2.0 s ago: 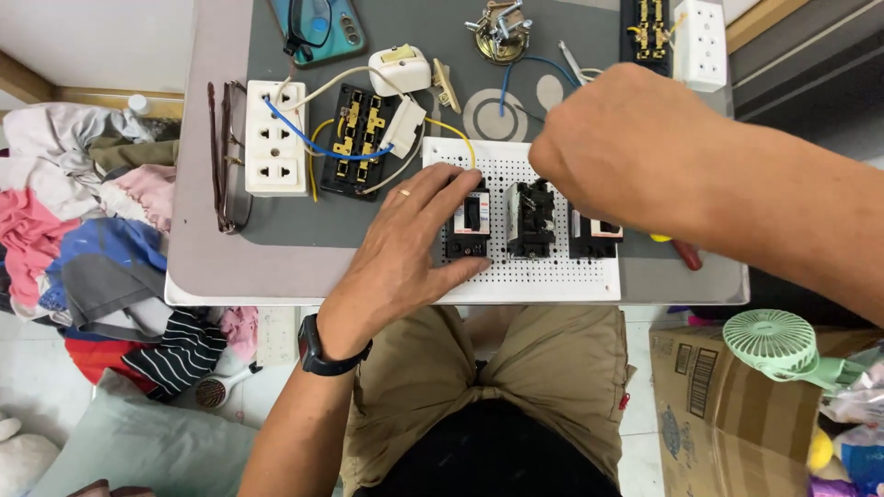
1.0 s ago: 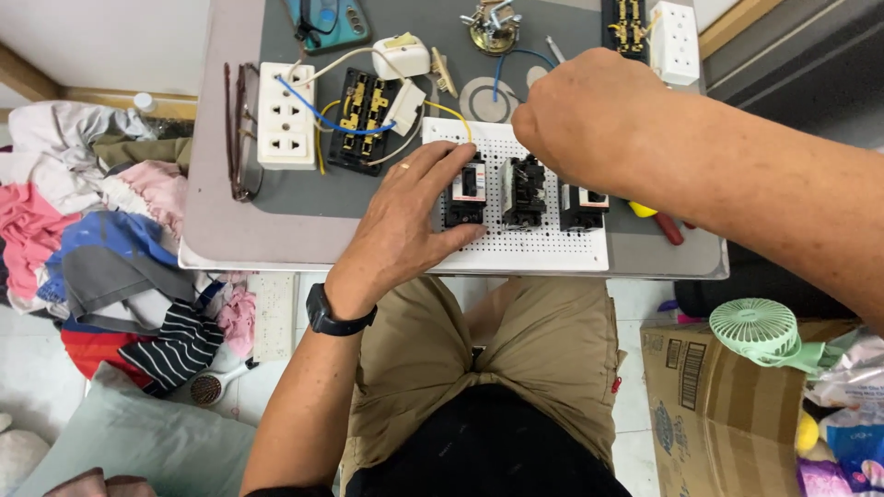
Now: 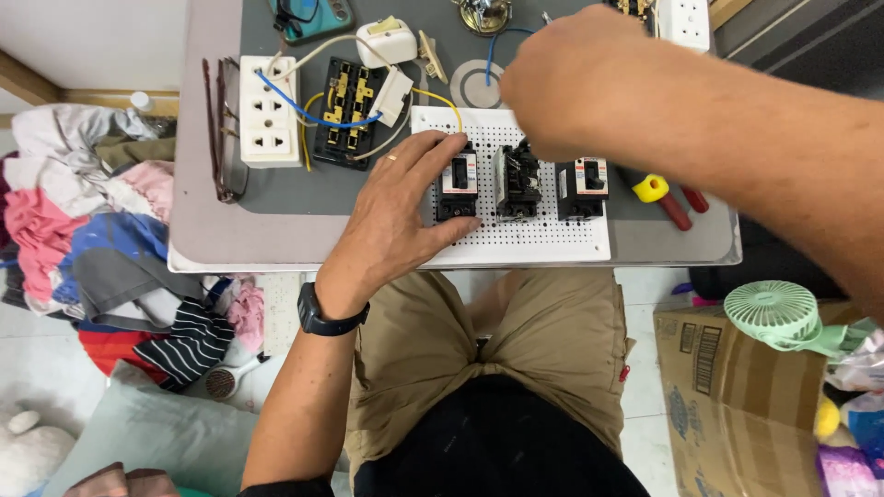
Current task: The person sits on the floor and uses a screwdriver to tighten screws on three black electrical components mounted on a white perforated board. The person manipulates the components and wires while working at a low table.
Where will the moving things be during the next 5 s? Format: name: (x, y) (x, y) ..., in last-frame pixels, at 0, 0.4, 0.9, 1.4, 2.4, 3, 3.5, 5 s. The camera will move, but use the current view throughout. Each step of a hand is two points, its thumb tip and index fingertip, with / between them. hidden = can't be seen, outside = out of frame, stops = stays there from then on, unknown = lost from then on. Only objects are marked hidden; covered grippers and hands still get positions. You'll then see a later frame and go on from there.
small dark-handled screwdriver: (525, 145) hidden hidden hidden (543, 125) (540, 137) (532, 137) (527, 149)
left hand: (475, 222)/(461, 138) (529, 151)/(495, 171) (561, 138)/(508, 166) (551, 137)/(517, 162) (549, 137)/(517, 150) (539, 134)/(520, 161) (552, 131)/(521, 153) (476, 229)/(458, 163)
right hand: (559, 122)/(547, 118) (543, 149)/(549, 133) (569, 126)/(575, 112) (569, 123)/(579, 129) (559, 116)/(595, 116) (545, 123)/(597, 117) (544, 115)/(590, 115) (585, 129)/(589, 136)

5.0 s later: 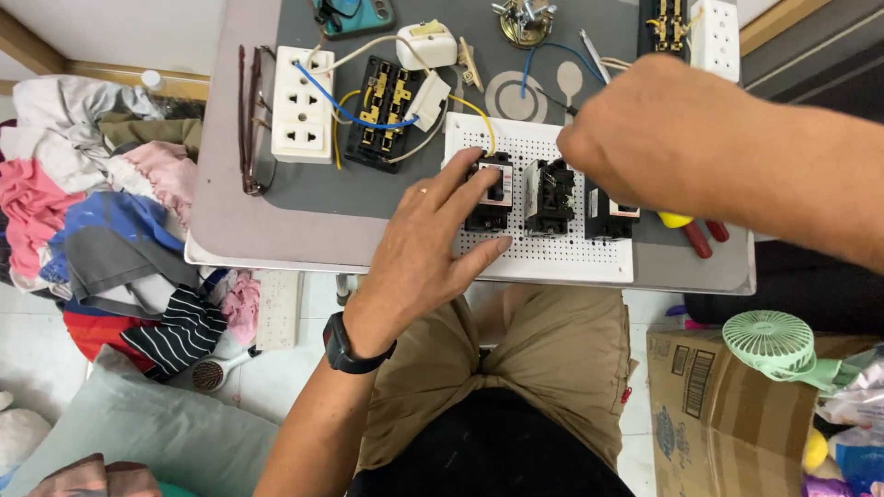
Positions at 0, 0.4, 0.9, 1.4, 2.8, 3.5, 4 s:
small dark-handled screwdriver: (559, 163) (587, 141) (565, 153) (572, 148) hidden hidden hidden
left hand: (504, 240)/(494, 172) (507, 240)/(496, 173) (508, 246)/(497, 176) (508, 245)/(496, 174) (517, 246)/(506, 169) (531, 243)/(536, 157) (528, 241)/(531, 159)
right hand: (622, 148)/(625, 156) (596, 140)/(612, 138) (585, 135)/(605, 123) (585, 145)/(625, 133) (607, 137)/(605, 150) (583, 135)/(584, 152) (574, 142)/(587, 170)

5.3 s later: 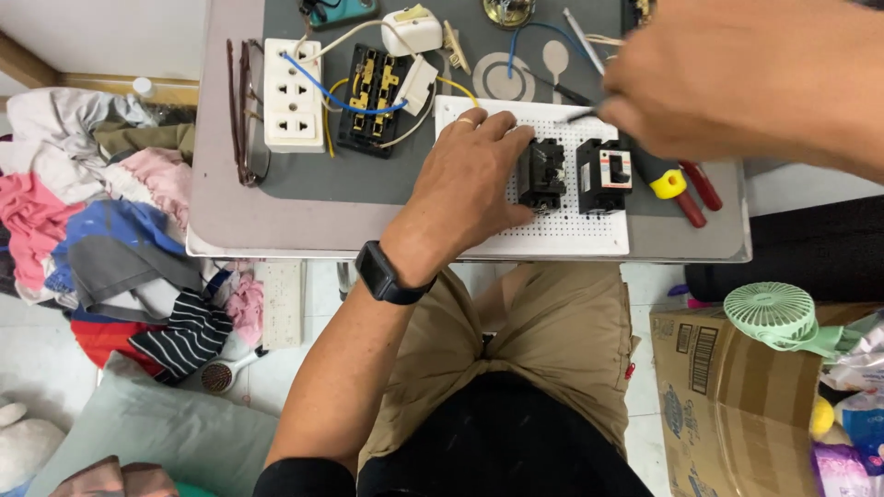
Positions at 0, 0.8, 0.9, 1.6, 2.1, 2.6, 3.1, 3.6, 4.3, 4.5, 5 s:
small dark-handled screwdriver: (586, 113) (576, 193) hidden hidden hidden hidden (572, 198) (568, 196) (570, 195) (572, 193) (577, 188)
left hand: (527, 219)/(526, 133) (526, 221)/(529, 136) (527, 223)/(531, 133) (581, 199)/(577, 196) (589, 205)/(567, 213) (583, 206)/(574, 212) (539, 214)/(539, 122) (498, 249)/(493, 142) (492, 249)/(487, 144) stops
right hand: (606, 115)/(655, 107) (608, 190)/(626, 186) (623, 191)/(627, 202) (630, 173)/(608, 172) (610, 184)/(615, 197) (598, 184)/(603, 187) (587, 197)/(618, 191) (580, 200)/(618, 207) (582, 197)/(612, 190) (601, 224)/(610, 218) (604, 199)/(619, 193)

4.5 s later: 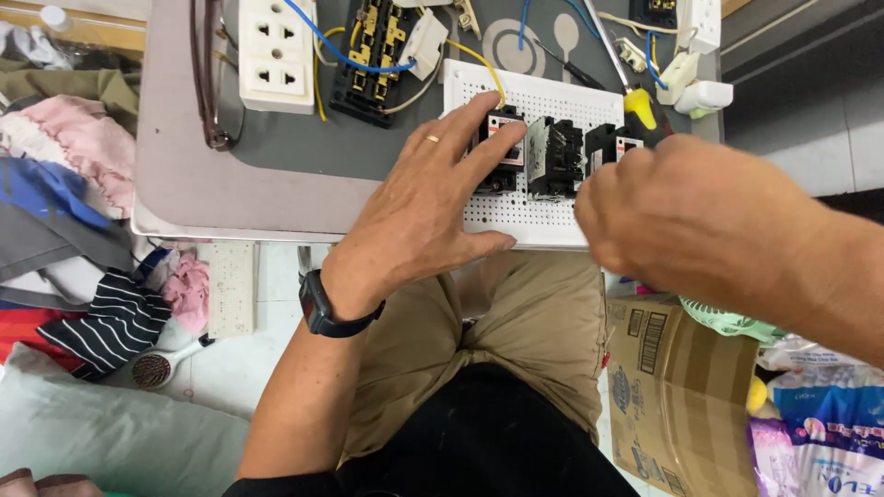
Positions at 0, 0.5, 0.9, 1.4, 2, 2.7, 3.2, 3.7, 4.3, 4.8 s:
small dark-handled screwdriver: (598, 183) (604, 178) (593, 184) hidden hidden hidden (626, 186) (591, 185) (593, 180) hidden
left hand: (507, 245)/(521, 125) (512, 240)/(523, 121) (517, 234)/(529, 121) (514, 233)/(525, 128) (509, 230)/(518, 126) (512, 221)/(520, 126) stops
right hand: (634, 219)/(643, 214) (635, 192)/(649, 186) (648, 201)/(657, 198) (620, 217)/(658, 209) (612, 219)/(653, 212) (624, 215)/(653, 202) (634, 195)/(634, 169) (606, 179)/(638, 196) (609, 187)/(650, 173) (623, 198)/(662, 199)

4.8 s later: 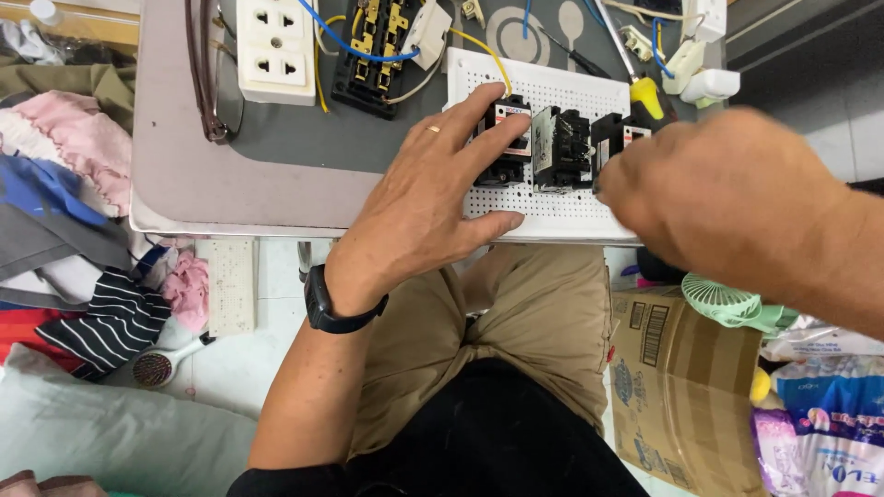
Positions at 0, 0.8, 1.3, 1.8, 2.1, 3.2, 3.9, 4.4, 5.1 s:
small dark-handled screwdriver: hidden hidden hidden hidden hidden hidden (591, 75) (562, 76) (541, 45)
left hand: (512, 216)/(523, 118) (511, 218)/(523, 121) (519, 217)/(530, 119) (521, 218)/(532, 119) (514, 218)/(529, 121) (517, 215)/(522, 101) (513, 193)/(496, 89) (509, 184)/(499, 82) (544, 139)/(530, 92)
right hand: (624, 193)/(663, 193) (597, 175)/(649, 154) (619, 181)/(635, 179) (597, 169)/(642, 163) (610, 178)/(600, 190) (629, 153)/(618, 162) (605, 72)/(597, 74) (586, 80)/(587, 79) (616, 78)/(599, 99)

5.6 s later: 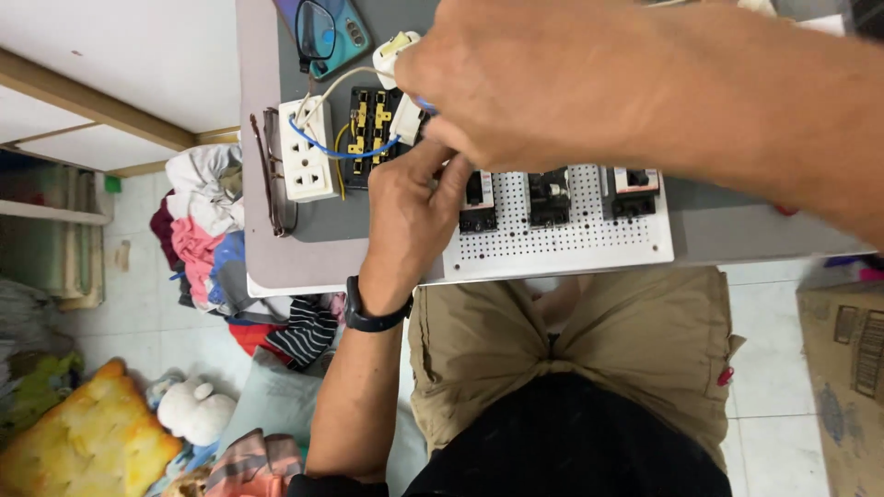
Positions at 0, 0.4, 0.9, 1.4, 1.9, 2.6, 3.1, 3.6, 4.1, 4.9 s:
small dark-handled screwdriver: (427, 108) hidden hidden hidden hidden (458, 137) (452, 148) (469, 132) (461, 135) (455, 148)
left hand: (467, 152)/(470, 157) (470, 153)/(436, 187) (465, 153)/(433, 185) (466, 151)/(461, 163) (492, 237)/(463, 150) (472, 235)/(414, 138) (474, 237)/(407, 139) (471, 236)/(407, 139) (471, 236)/(408, 141) (471, 238)/(410, 145)
right hand: (465, 114)/(486, 97) (470, 118)/(465, 108) (479, 117)/(485, 127) (504, 96)/(495, 116) (490, 157)/(527, 166) (484, 119)/(515, 104) (492, 127)/(505, 122) (502, 116)/(499, 100) (465, 146)/(486, 102) (473, 122)/(491, 114)

